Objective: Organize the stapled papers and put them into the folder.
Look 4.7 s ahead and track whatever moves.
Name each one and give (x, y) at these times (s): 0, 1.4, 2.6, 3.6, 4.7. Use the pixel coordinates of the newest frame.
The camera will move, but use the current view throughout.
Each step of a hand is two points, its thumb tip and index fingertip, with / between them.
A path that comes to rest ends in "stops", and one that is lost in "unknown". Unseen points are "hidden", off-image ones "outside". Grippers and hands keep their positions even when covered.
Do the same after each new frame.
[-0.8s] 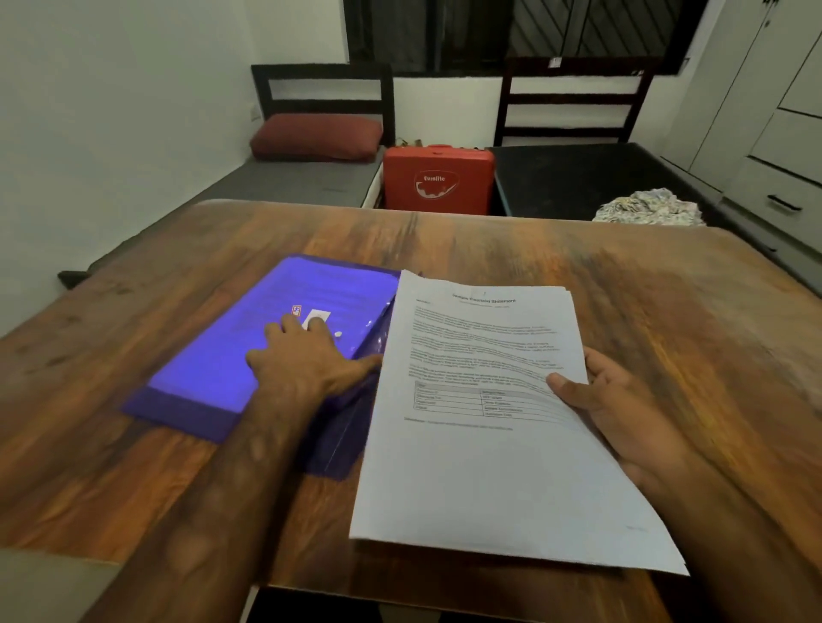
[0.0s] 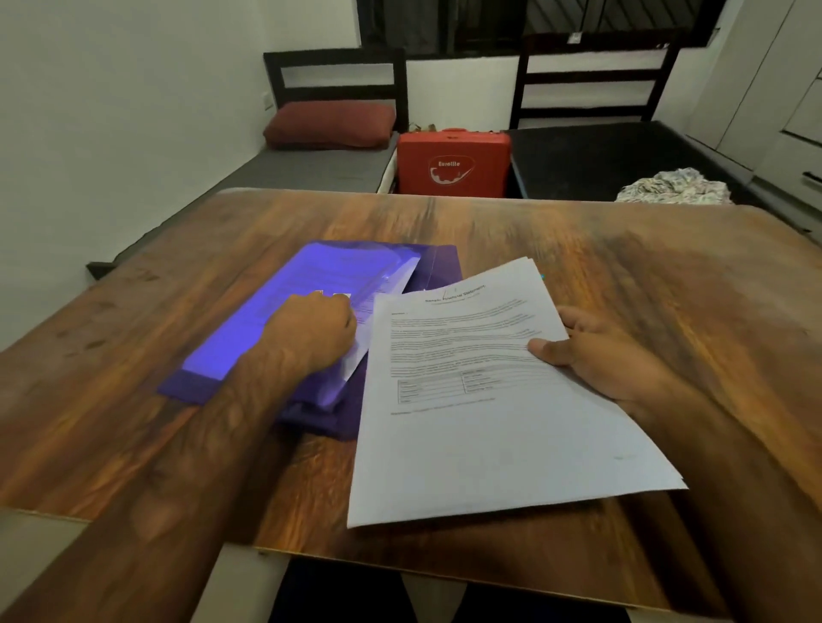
stapled white printed papers: (482, 392) (301, 321) (300, 342) stops
purple plastic folder: (315, 328) (328, 333) (320, 349) (347, 357) (343, 356)
small blue stapler: hidden (521, 281) (521, 281) (521, 281) (482, 293)
left hand: (340, 306)/(330, 317) (362, 320)/(352, 325) (383, 343)/(372, 327) (382, 345)/(394, 334) (412, 343)/(394, 334)
right hand: (528, 349)/(518, 325) (385, 324)/(372, 308) (408, 296)/(407, 303) (396, 331)/(406, 331) (497, 308)/(488, 272)

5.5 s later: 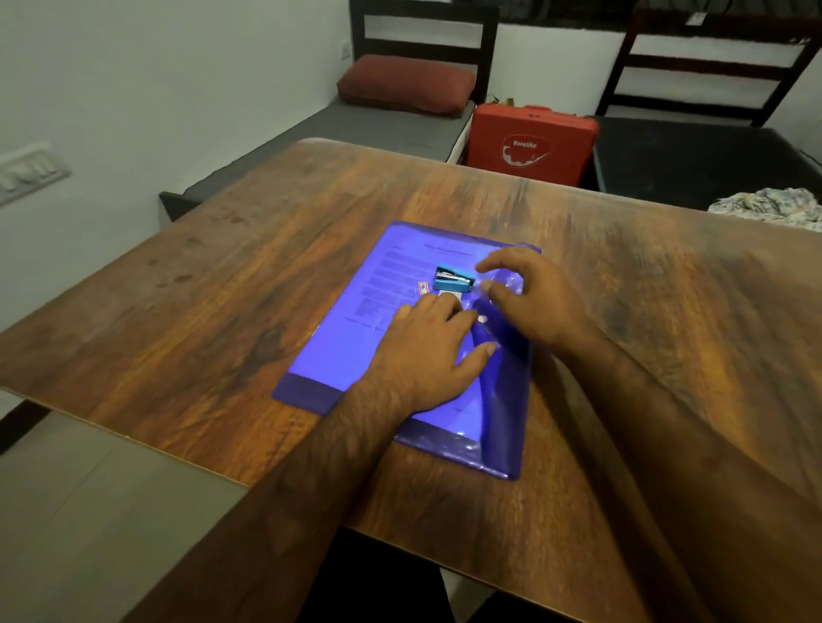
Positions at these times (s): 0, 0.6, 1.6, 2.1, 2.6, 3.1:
stapled white printed papers: (411, 324) (283, 279) (289, 250) (456, 277) (580, 280) (582, 269)
purple plastic folder: (414, 337) (309, 292) (302, 260) (460, 280) (576, 282) (582, 270)
left hand: (488, 344)/(465, 326) (319, 308)/(317, 276) (327, 286)/(308, 263) (407, 300)/(455, 294) (541, 297)/(544, 286) (551, 278)/(547, 256)
right hand: (486, 283)/(480, 270) (360, 282)/(368, 266) (373, 276)/(386, 260) (531, 307)/(532, 303) (601, 319)/(618, 306) (607, 306)/(626, 283)

